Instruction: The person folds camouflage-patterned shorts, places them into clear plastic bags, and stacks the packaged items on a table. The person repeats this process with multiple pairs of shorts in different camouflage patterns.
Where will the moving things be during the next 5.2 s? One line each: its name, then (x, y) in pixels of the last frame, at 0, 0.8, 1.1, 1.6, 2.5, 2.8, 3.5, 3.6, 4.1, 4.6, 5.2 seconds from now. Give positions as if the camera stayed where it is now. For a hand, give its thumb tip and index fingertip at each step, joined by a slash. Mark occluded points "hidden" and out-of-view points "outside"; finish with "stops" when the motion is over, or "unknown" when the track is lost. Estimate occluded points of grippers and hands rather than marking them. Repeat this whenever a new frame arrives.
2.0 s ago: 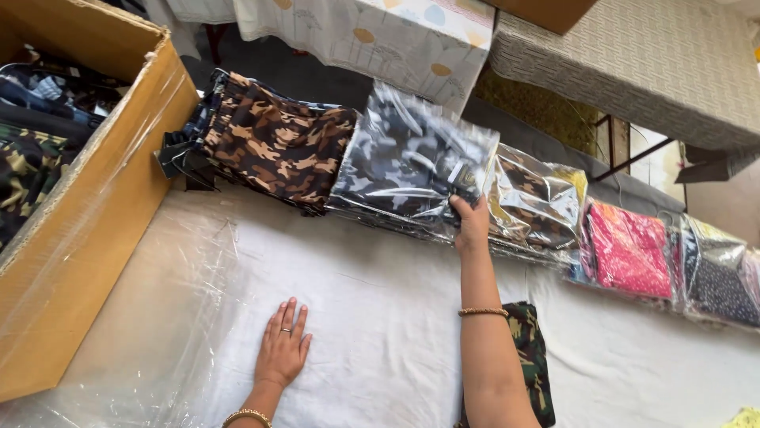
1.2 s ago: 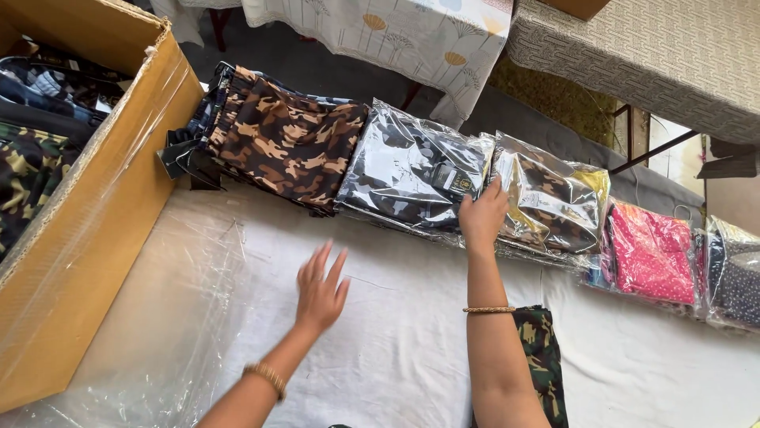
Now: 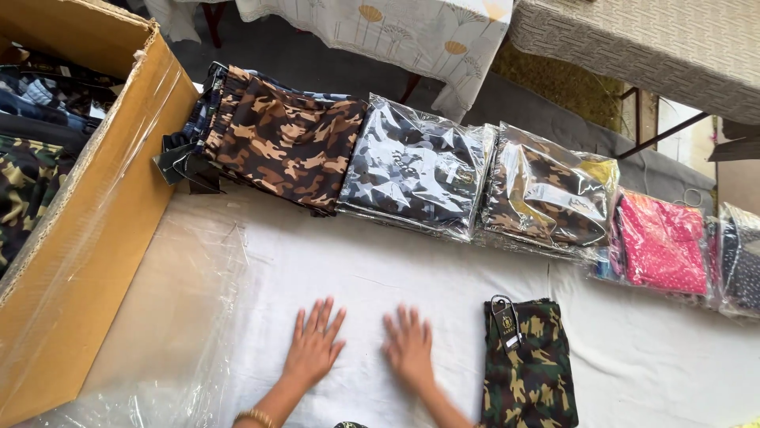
green camouflage shorts: (528, 365) (528, 365) (528, 365) (528, 365) (528, 365) (528, 365) (528, 365) (528, 365) (524, 356) (515, 350) (364, 336)
clear plastic bag: hidden (254, 322) (326, 327) (378, 339) (384, 301) (378, 309) (389, 310) (387, 313) (363, 262) stops
left hand: (345, 339)/(343, 308) (303, 346)/(284, 313) (366, 325)/(372, 309) (297, 338)/(325, 307) (379, 408)/(394, 376) (363, 361)/(382, 347) (384, 387)/(389, 376) (385, 389)/(385, 371) (379, 387)/(392, 364) (390, 366)/(391, 339) (319, 345)/(317, 330)
right hand: (383, 342)/(387, 313) (375, 371)/(377, 341) (371, 347)/(398, 320) (426, 378)/(443, 378) (387, 388)/(410, 359) (393, 398)/(406, 370) (371, 400)/(371, 377) (390, 414)/(386, 396) (534, 388)/(540, 391) (508, 357)/(519, 344) (427, 335)/(449, 308)

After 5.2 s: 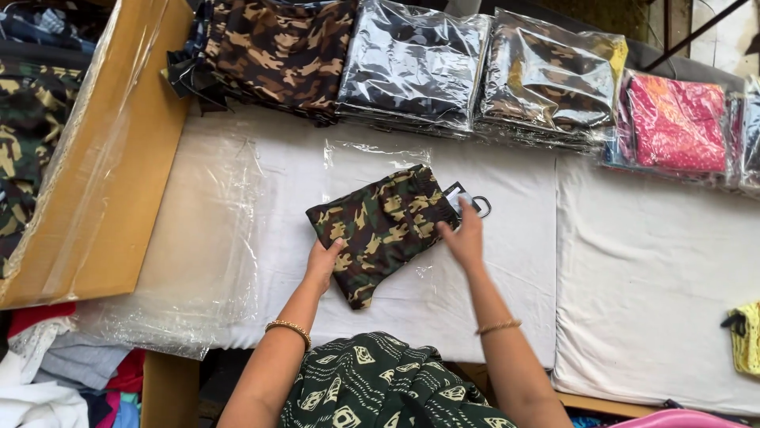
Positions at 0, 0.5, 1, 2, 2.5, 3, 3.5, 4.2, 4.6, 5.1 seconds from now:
green camouflage shorts: (382, 232) (396, 234) (380, 225) (387, 223) (434, 222) (395, 231) (396, 232) (422, 231) (420, 234) (415, 233)
left hand: (341, 239)/(339, 229) (344, 225)/(343, 217) (413, 232)/(407, 216) (350, 246)/(342, 221) (366, 244)/(360, 225) (340, 219)/(359, 225) (342, 229)/(343, 225) (317, 229)/(299, 214) stops
right hand: (440, 223)/(460, 197) (449, 230)/(462, 215) (412, 245)/(420, 235) (442, 216)/(444, 209) (475, 220)/(480, 199) (349, 237)/(360, 229) (461, 235)/(458, 221) (440, 243)/(455, 227) (432, 243)/(444, 232) (425, 242)/(428, 228)

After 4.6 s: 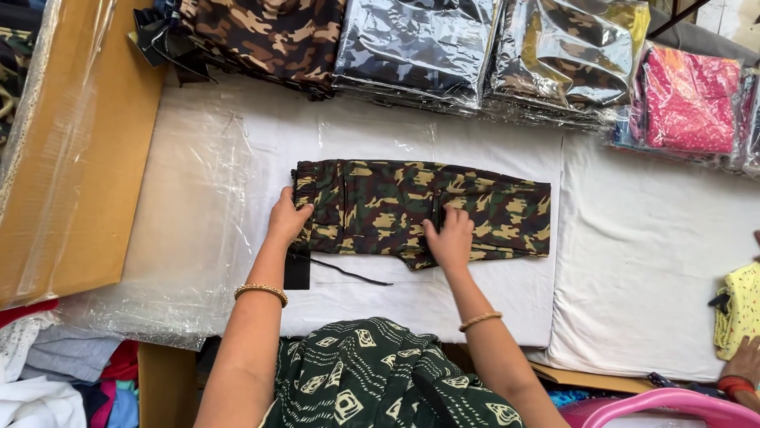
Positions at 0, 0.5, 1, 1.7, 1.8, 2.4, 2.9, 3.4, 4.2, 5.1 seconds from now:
green camouflage shorts: (420, 210) (415, 210) (415, 209) (418, 206) (416, 206) (372, 208) (371, 208) (386, 187) (389, 188) (391, 183)
left hand: (312, 206)/(293, 191) (312, 205)/(295, 189) (313, 205)/(294, 188) (313, 201)/(296, 184) (311, 202)/(298, 186) (313, 201)/(300, 186) (321, 200)/(304, 191) (352, 250)/(355, 257) (346, 227)/(332, 203) (366, 249)/(366, 226)
right hand: (432, 219)/(443, 208) (424, 218)/(428, 204) (414, 217)/(416, 215) (528, 220)/(540, 216) (515, 210)/(522, 202) (325, 213)/(335, 197) (419, 214)/(441, 201) (425, 193)/(426, 185) (398, 233)/(408, 211) (425, 213)/(426, 206)

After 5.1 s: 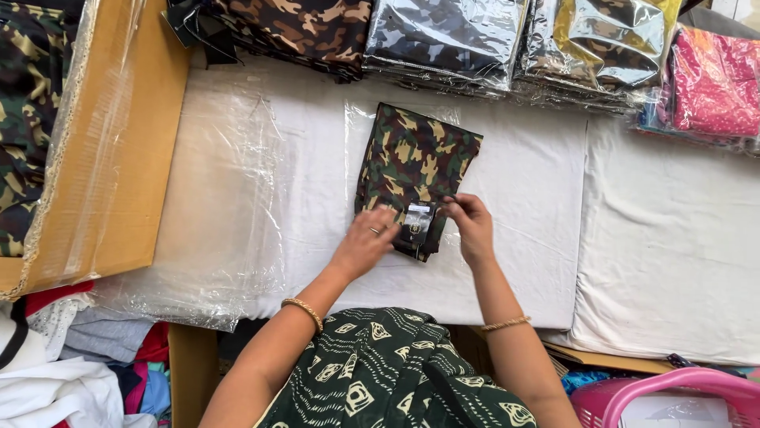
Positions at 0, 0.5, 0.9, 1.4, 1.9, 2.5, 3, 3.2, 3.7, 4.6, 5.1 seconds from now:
green camouflage shorts: (416, 176) (416, 177) (415, 177) (410, 176) (414, 177) (410, 183) (400, 174) (417, 193) (413, 262) (442, 246) (439, 216)
clear plastic bag: (361, 137) (361, 137) (361, 137) (361, 137) (361, 137) (361, 137) (361, 137) (361, 137) (404, 165) (410, 170) (466, 179)
left hand: (389, 242)/(390, 219) (405, 230)/(419, 218) (405, 226)/(418, 216) (420, 239)/(424, 222) (410, 238)/(419, 227) (380, 224)/(352, 204) (407, 263)/(411, 230) (381, 255)/(395, 231) (379, 213)/(389, 205) (403, 222)/(422, 209) (435, 243)/(475, 232)
right hand: (450, 206)/(451, 199) (496, 247)/(503, 235) (416, 253)/(409, 244) (405, 258)/(406, 246) (433, 254)/(436, 242) (421, 215)/(454, 181) (395, 203)/(406, 183) (420, 213)/(424, 204) (453, 304)/(434, 288) (448, 248)/(440, 242) (433, 253)/(436, 240)

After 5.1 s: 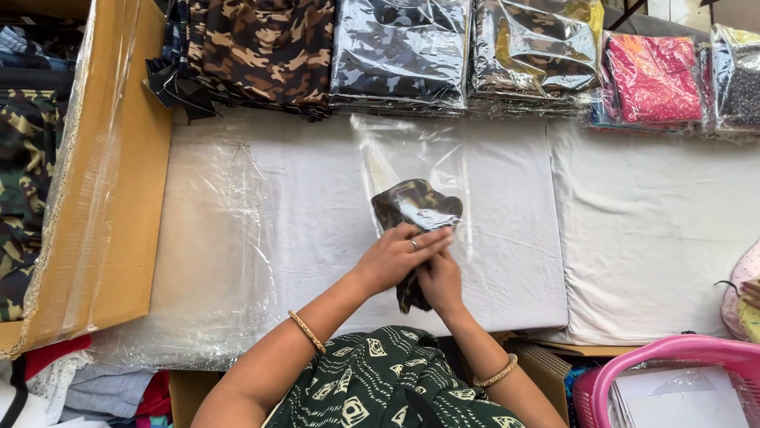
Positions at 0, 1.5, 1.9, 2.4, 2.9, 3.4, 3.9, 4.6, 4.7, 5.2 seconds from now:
green camouflage shorts: (417, 226) (398, 208) (391, 209) (399, 209) (404, 217) (398, 202) stops
clear plastic bag: (412, 184) (383, 197) (380, 191) (388, 179) (398, 201) (397, 203) (395, 203) (400, 202) stops
left hand: (415, 251)/(449, 235) (401, 273)/(425, 257) (406, 275)/(428, 256) (407, 270)/(431, 248) (368, 285)/(365, 245) (368, 289)/(352, 252) (365, 286)/(348, 248) (352, 281)/(354, 251) (344, 283)/(368, 265) (357, 268)/(358, 264)
right hand: (416, 262)/(417, 249) (419, 238)/(425, 214) (399, 188)/(405, 169) (403, 173)/(431, 155) (416, 261)/(430, 234) (382, 264)/(384, 233) (384, 262)/(387, 229) (419, 294)/(406, 274) (434, 308)/(419, 295) (451, 263)/(442, 257)

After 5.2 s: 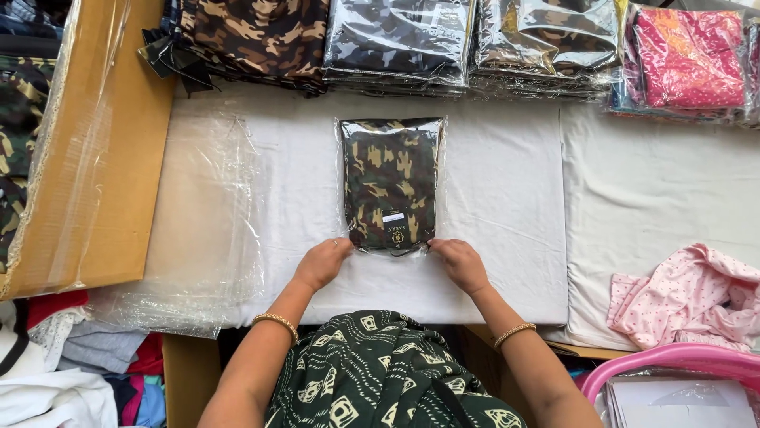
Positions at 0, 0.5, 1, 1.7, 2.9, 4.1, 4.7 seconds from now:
green camouflage shorts: (391, 184) (393, 186) (391, 190) (386, 181) (403, 194) (503, 28) (558, 54)
clear plastic bag: (391, 184) (393, 186) (391, 190) (386, 181) (403, 194) (506, 24) (560, 51)
left hand: (345, 253)/(346, 249) (345, 226)/(342, 236) (365, 239)/(373, 220) (379, 260)/(386, 228) (371, 248)/(386, 230) (365, 272)/(347, 222) (369, 277)/(351, 221)
right hand: (442, 255)/(433, 248) (438, 236)/(440, 244) (434, 239)/(437, 244) (397, 232)/(388, 216) (410, 254)/(411, 241) (580, 41)/(579, 27) (623, 59)/(617, 68)

